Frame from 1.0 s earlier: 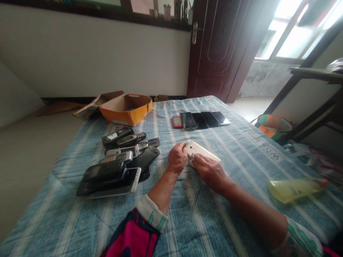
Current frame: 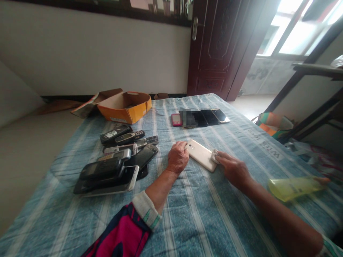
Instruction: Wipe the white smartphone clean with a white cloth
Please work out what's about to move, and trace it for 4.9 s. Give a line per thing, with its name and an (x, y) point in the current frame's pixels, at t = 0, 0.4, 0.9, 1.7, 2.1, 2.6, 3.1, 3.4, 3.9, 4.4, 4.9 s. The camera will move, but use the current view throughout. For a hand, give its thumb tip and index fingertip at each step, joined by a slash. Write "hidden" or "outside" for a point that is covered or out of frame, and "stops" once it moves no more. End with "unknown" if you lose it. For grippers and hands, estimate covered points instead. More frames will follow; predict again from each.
white smartphone: (201, 154) (200, 153) (198, 157) (201, 152) (201, 151) (200, 151) (203, 155) (205, 156) (196, 154) (194, 155) (192, 156)
small white cloth: (215, 156) (209, 159) (187, 144) (201, 164) (192, 158) (198, 163) (215, 147) (214, 147) (211, 145) (203, 153) (202, 150)
left hand: (185, 150)/(189, 145) (185, 150)/(188, 145) (184, 147)/(188, 143) (184, 149)/(187, 143) (182, 144)/(185, 141) (184, 147)/(186, 142) (194, 161)/(198, 143) (197, 163)/(204, 146) (196, 164)/(192, 145) (198, 164)/(190, 149) (199, 165)/(191, 151)
right hand: (224, 162)/(213, 160) (215, 165)/(207, 165) (192, 143)/(189, 148) (206, 168)/(204, 174) (194, 163)/(194, 166) (205, 163)/(199, 167) (223, 150)/(212, 147) (223, 150)/(211, 146) (218, 148)/(208, 145) (210, 156)/(204, 158) (205, 151)/(200, 152)

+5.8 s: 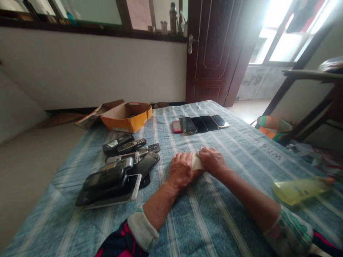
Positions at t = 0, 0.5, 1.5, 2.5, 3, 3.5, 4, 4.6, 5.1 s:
left hand: (203, 169)/(193, 157) (202, 169)/(192, 158) (195, 172)/(188, 156) (191, 175)/(177, 156) (191, 175)/(180, 160) (191, 175)/(180, 160) (191, 174)/(181, 158) (192, 174)/(180, 162) (192, 174)/(180, 162)
right hand: (201, 157)/(201, 159) (199, 159)/(198, 161) (204, 156)/(203, 159) (185, 156)/(184, 154) (180, 155)/(180, 153) unknown

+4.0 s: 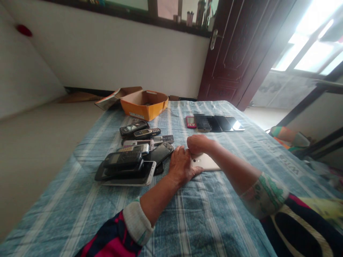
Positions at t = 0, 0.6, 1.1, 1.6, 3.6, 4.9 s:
right hand: (190, 150)/(190, 147) (200, 151)/(198, 147) (216, 152)/(215, 149) (194, 154)/(194, 148) unknown

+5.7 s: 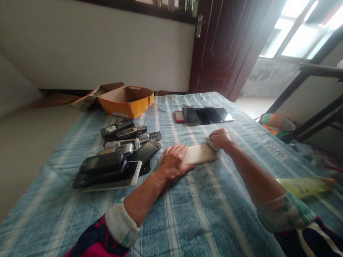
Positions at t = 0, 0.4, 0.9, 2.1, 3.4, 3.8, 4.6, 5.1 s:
small white cloth: (210, 142) (211, 144) (212, 145) (208, 142) (212, 149) stops
right hand: (211, 140)/(207, 140) (214, 142)/(208, 143) (214, 143)/(209, 144) (210, 139)/(205, 140) (215, 146)/(210, 148) (212, 150)/(210, 152) (213, 151)/(208, 151) (213, 151)/(214, 154)

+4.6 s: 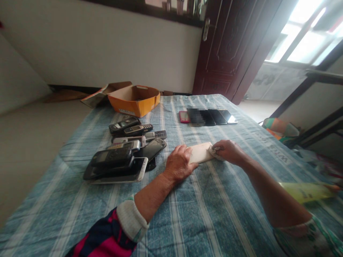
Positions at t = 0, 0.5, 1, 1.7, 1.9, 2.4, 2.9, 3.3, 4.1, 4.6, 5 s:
small white cloth: (213, 151) (214, 151) (216, 142) (215, 148) (216, 149) (209, 153) (210, 153) (200, 159) (199, 160) (201, 159) (203, 159)
right hand: (217, 152)/(212, 151) (216, 151)/(217, 154) (217, 142)/(217, 144) (218, 148)/(215, 150) (218, 149)/(217, 153) (213, 154)/(210, 158) (216, 155)/(212, 157) (206, 160)/(203, 164) (205, 161)/(202, 165) (208, 160)/(204, 164) (209, 160)/(207, 164)

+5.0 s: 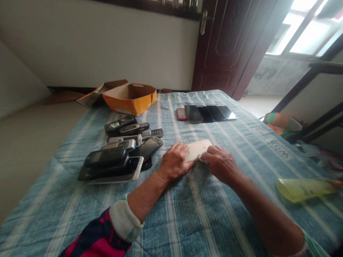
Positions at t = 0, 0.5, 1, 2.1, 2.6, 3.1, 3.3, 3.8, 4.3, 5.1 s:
small white cloth: (200, 157) (199, 159) (199, 158) (200, 161) (200, 160) (198, 158) (196, 159) (188, 159) (183, 159) (183, 158)
left hand: (193, 162)/(190, 151) (192, 162)/(188, 154) (193, 159)/(187, 154) (194, 160)/(187, 153) (193, 162)/(187, 154) (193, 160)/(187, 152) (191, 160)/(187, 151) (182, 160)/(187, 153) (177, 161)/(187, 151) (181, 160)/(185, 157)
right hand: (207, 158)/(204, 163) (205, 160)/(204, 166) (204, 157)/(200, 162) (206, 159)/(204, 166) (207, 159)/(205, 165) (204, 157)/(203, 163) (201, 157)/(201, 163) (192, 160)/(192, 163) (187, 162)/(187, 164) (185, 162)/(186, 166)

